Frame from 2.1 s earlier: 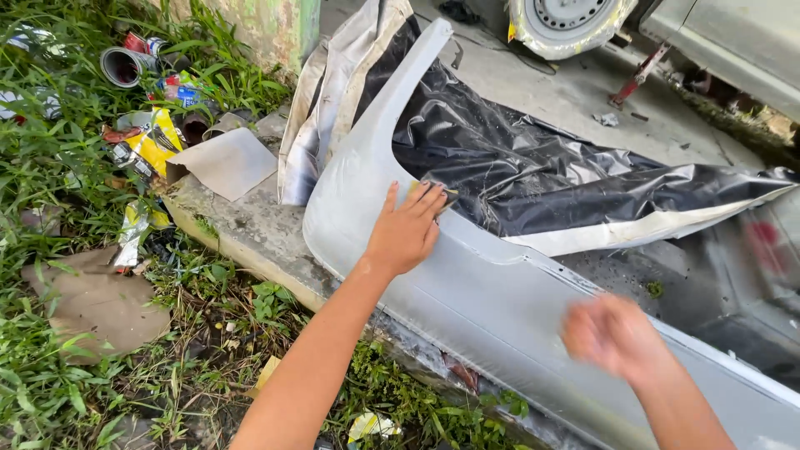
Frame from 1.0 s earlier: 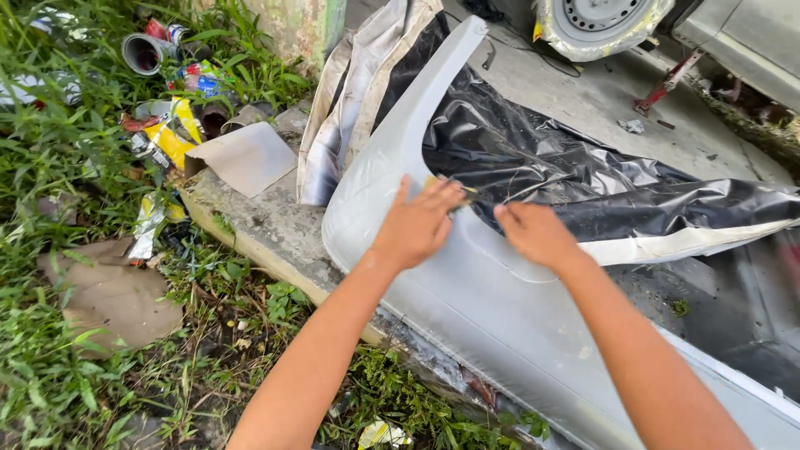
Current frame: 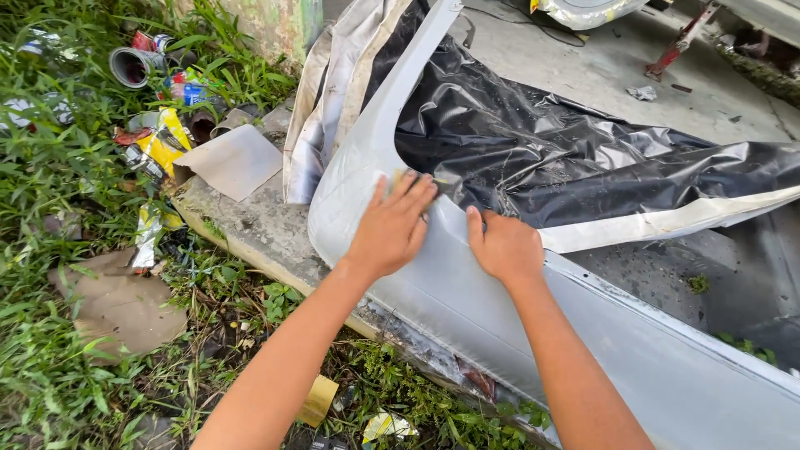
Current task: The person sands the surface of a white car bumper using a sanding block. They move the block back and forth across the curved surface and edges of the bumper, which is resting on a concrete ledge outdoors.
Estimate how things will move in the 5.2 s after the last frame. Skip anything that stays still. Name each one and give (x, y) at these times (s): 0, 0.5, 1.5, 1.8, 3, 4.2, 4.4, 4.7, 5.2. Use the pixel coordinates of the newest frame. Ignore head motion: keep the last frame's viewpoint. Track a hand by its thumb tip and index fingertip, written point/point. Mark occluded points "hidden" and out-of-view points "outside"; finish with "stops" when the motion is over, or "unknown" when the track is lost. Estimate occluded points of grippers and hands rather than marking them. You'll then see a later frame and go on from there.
folded dark and yellow sandpaper: (416, 185) (416, 188) (414, 175) (397, 158) (429, 186) (313, 143) (286, 146) (282, 155) (270, 137)
left hand: (413, 207)/(426, 178) (407, 205)/(421, 181) (407, 200)/(420, 173) (401, 192)/(412, 167) (411, 205)/(427, 182) (319, 162)/(322, 157) (302, 161)/(299, 152) (283, 179)/(285, 157) (274, 168)/(275, 137)
right hand: (471, 213)/(481, 224) (469, 212)/(481, 223) (464, 211)/(478, 223) (465, 209)/(478, 222) (464, 208)/(476, 224) (466, 208)/(478, 221) (459, 211)/(476, 197) (382, 211)/(399, 171) (334, 212)/(351, 156)

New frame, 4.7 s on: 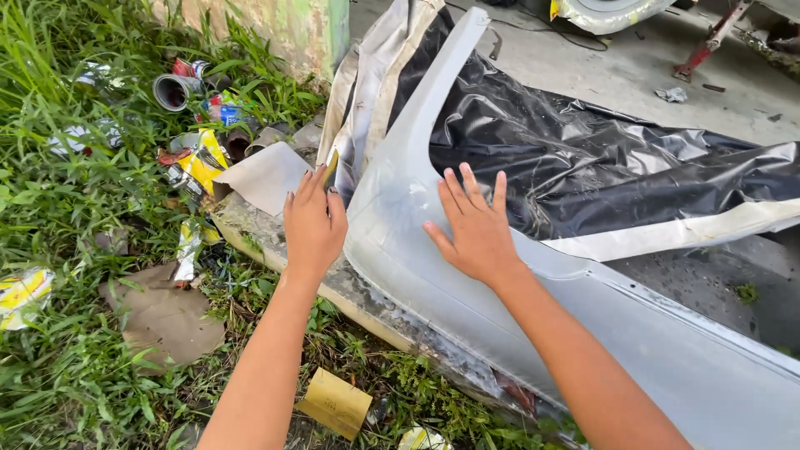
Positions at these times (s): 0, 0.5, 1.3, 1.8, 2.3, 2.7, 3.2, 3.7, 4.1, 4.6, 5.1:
folded dark and yellow sandpaper: (329, 171) (322, 154) (420, 220) (464, 251) (480, 261) (415, 201) (449, 216) (419, 209) (462, 242) (465, 257) (450, 239)
left hand: (330, 194)/(330, 173) (326, 185)/(325, 155) (423, 247)/(419, 214) (482, 275)/(468, 243) (502, 283)/(489, 249) (444, 228)/(426, 195) (482, 235)/(451, 196) (454, 228)/(425, 200) (500, 256)/(467, 220) (502, 269)/(465, 237) (494, 258)/(456, 223)
right hand: (425, 224)/(440, 184) (376, 225)/(392, 170) unknown

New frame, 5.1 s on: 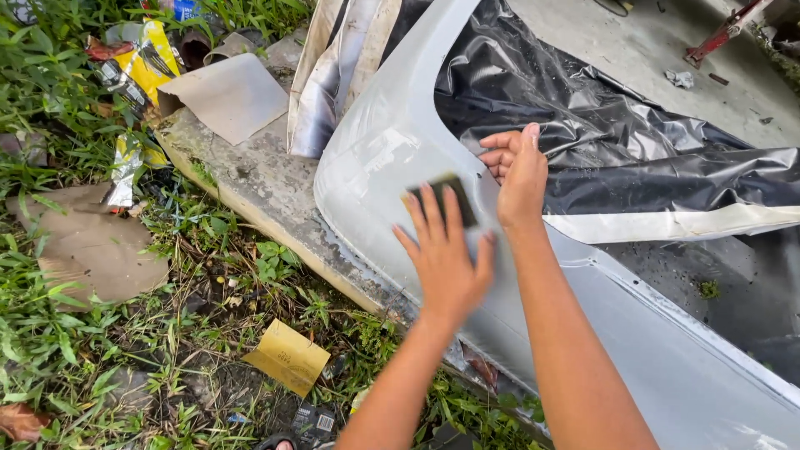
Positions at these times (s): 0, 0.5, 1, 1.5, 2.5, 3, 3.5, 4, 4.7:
folded dark and yellow sandpaper: (441, 204) (409, 146) (409, 141) (433, 171) (439, 233) (410, 164) (415, 137) (423, 157) (465, 224)
left hand: (487, 233)/(451, 186) (453, 179)/(418, 135) (453, 174)/(420, 131) (471, 198)/(444, 154) (483, 253)/(444, 212) (456, 192)/(418, 148) (455, 167)/(425, 125) (460, 183)/(435, 139) (506, 247)/(475, 197)
right hand: (536, 129)/(483, 142) (534, 128)/(481, 142) (531, 127)/(479, 145) (537, 129)/(480, 145) (497, 151)/(516, 114) (486, 148)/(511, 122) (507, 120)/(482, 145) (535, 121)/(477, 149) (563, 117)/(494, 143)

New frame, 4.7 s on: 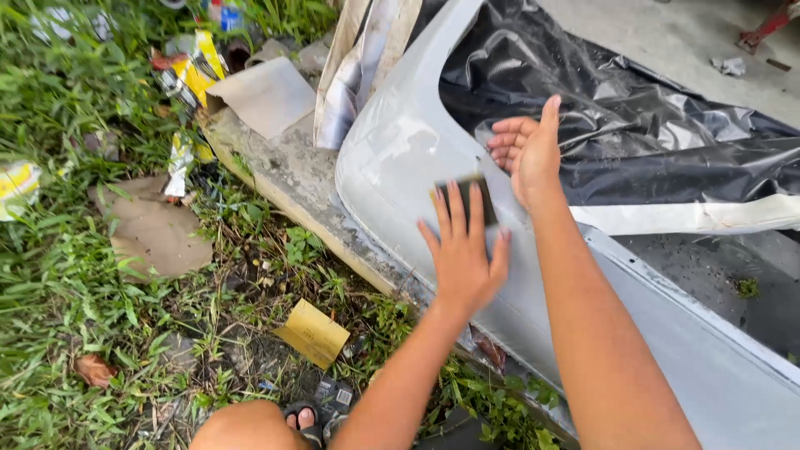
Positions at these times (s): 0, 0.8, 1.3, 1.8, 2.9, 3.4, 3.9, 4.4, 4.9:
folded dark and yellow sandpaper: (465, 204) (457, 167) (455, 175) (449, 166) (434, 153) (452, 190) (485, 225) (478, 208) (425, 144)
left hand: (504, 225)/(474, 179) (493, 200)/(471, 156) (494, 209)/(469, 159) (490, 198)/(459, 151) (485, 179)/(441, 139) (500, 214)/(459, 169) (533, 250)/(493, 201) (526, 235)/(482, 185) (468, 166)/(429, 130)
right hand: (558, 101)/(496, 129) (529, 137)/(535, 175) (532, 137)/(532, 173) (535, 134)/(533, 174) (535, 132)/(531, 170) (532, 132)/(529, 168) (532, 130)/(541, 175) (532, 130)/(529, 165) (529, 131)/(529, 168)

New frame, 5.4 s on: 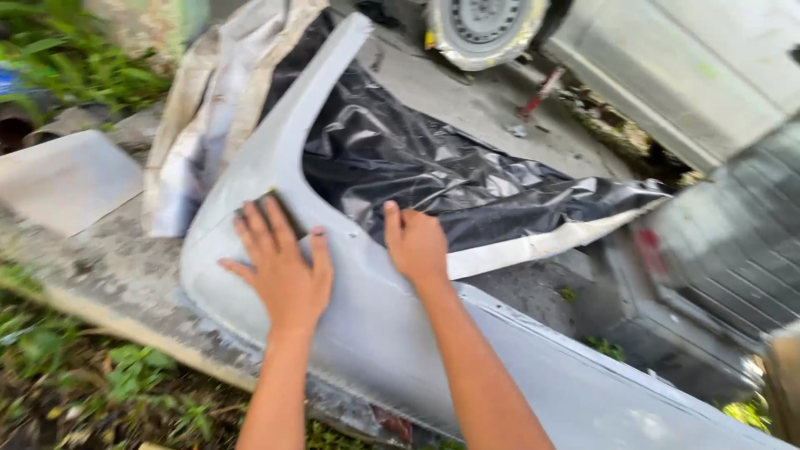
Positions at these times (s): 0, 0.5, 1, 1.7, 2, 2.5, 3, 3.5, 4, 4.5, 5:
folded dark and yellow sandpaper: (270, 219) (272, 224) (289, 243) (271, 195) (352, 303) (293, 239) (272, 231) (261, 202) (319, 247) (353, 297) (319, 268)
left hand: (322, 242)/(272, 206) (326, 243)/(278, 211) (342, 252)/(294, 222) (323, 212)/(274, 180) (403, 319)/(354, 279) (354, 258)/(293, 223) (335, 247)/(279, 216) (330, 217)/(265, 184) (377, 269)/(327, 229) (414, 324)/(363, 270) (388, 292)/(326, 244)
right hand: (389, 205)/(398, 235) (387, 204)/(392, 239) (391, 207)/(397, 243) (388, 207)/(397, 243) (392, 205)/(398, 243) (392, 206)/(398, 242) (387, 207)/(394, 242) (390, 207)/(396, 243) (393, 209)/(401, 246) (395, 207)/(411, 250) (391, 207)/(408, 249)

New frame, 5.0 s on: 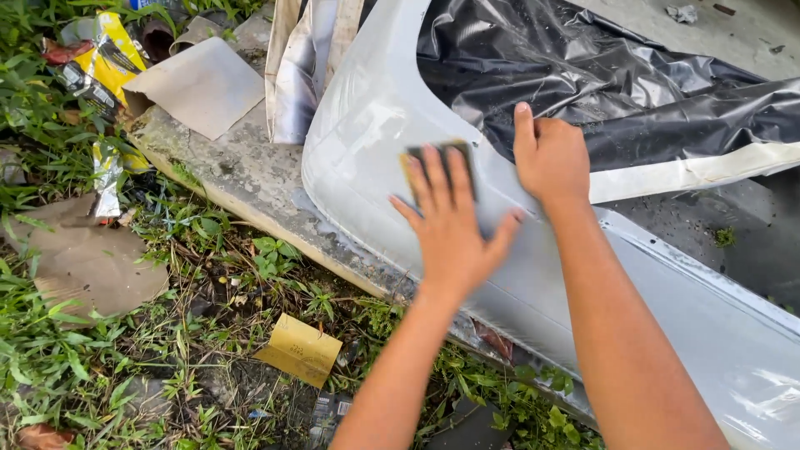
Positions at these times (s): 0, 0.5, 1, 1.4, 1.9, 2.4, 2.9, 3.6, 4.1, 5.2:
folded dark and yellow sandpaper: (439, 175) (386, 135) (346, 132) (406, 205) (437, 232) (412, 232) (379, 200) (440, 257) (424, 243) (357, 159)
left hand: (514, 207)/(448, 149) (459, 159)/(393, 113) (412, 145)/(347, 118) (469, 222)/(412, 180) (504, 249)/(437, 205) (477, 243)/(412, 207) (441, 206)/(380, 181) (501, 271)/(445, 234) (475, 268)/(426, 225) (377, 177)/(360, 149)
right hand: (524, 107)/(538, 160) (524, 108)/(523, 159) (524, 113)/(524, 161) (525, 110)/(523, 158) (526, 107)/(519, 158) (524, 106)/(521, 153) (524, 107)/(520, 152) (526, 103)/(515, 154) stops

